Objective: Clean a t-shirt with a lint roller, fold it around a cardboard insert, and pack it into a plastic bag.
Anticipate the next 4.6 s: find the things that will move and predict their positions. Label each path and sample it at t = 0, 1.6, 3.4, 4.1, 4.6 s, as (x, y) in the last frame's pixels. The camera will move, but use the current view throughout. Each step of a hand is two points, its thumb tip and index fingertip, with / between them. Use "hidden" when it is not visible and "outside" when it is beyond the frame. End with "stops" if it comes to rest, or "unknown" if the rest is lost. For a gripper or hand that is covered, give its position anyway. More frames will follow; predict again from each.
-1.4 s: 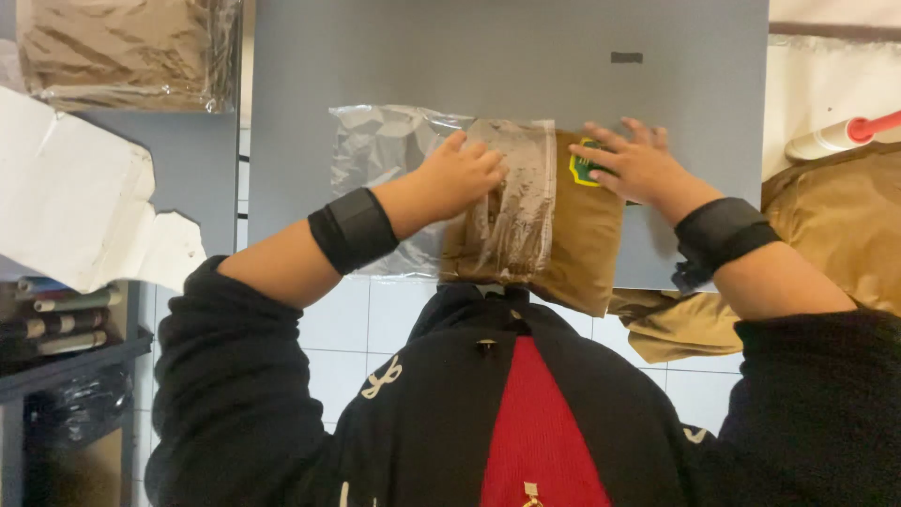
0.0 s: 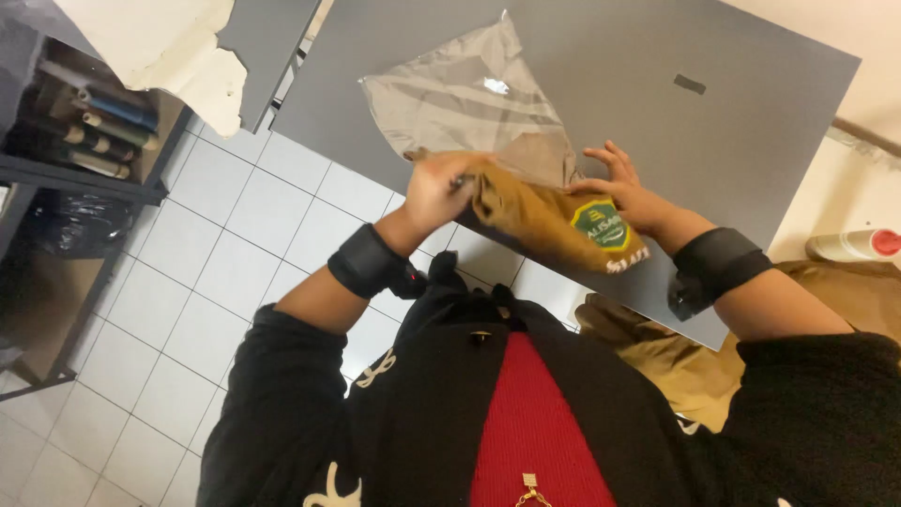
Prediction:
folded brown t-shirt with green logo: (542, 218) (518, 46) hidden (505, 118) (491, 181)
clear plastic bag: (472, 124) (489, 76) hidden (509, 137) (506, 190)
left hand: (467, 182)/(484, 158) outside unknown
right hand: (589, 216)/(566, 187) (586, 105)/(666, 31) unknown

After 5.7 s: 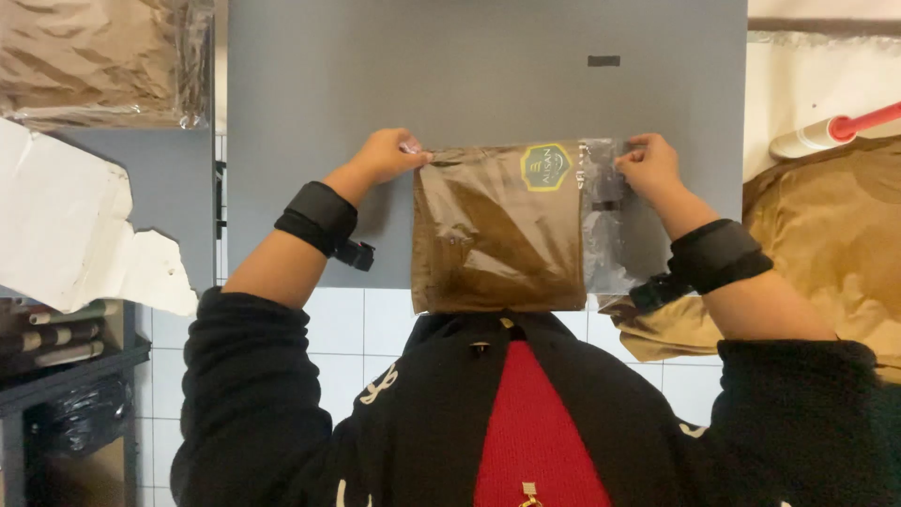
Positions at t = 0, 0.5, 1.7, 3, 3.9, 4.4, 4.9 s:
folded brown t-shirt with green logo: (498, 227) (490, 225) (482, 213) (505, 64) (468, 171) (483, 166) (473, 163)
clear plastic bag: (518, 225) (515, 224) (507, 210) (505, 64) (469, 183) (484, 169) (473, 163)
left hand: (430, 157)/(413, 148) (423, 153)/(415, 143) (412, 127)/(401, 105) unknown
right hand: (616, 156)/(629, 143) (609, 163)/(599, 157) (640, 221)/(621, 236) (677, 53)/(684, 53) (554, 270)/(549, 269) (563, 229)/(563, 232) (547, 224)/(577, 197)

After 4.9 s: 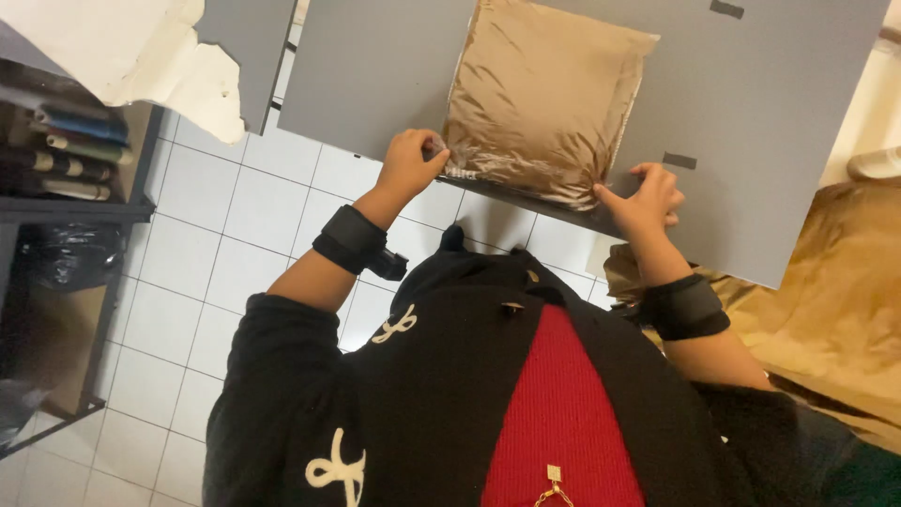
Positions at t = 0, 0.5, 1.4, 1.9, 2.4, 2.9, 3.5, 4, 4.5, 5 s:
folded brown t-shirt with green logo: (543, 106) (511, 110) (391, 8) outside outside outside outside outside outside outside
clear plastic bag: (543, 106) (511, 110) (389, 3) outside outside outside outside outside outside outside
left hand: (447, 153)/(433, 137) (427, 135)/(425, 130) outside outside outside outside outside outside outside outside
right hand: (598, 191)/(637, 172) (606, 153)/(637, 125) (432, 31)/outside outside outside outside outside outside outside outside

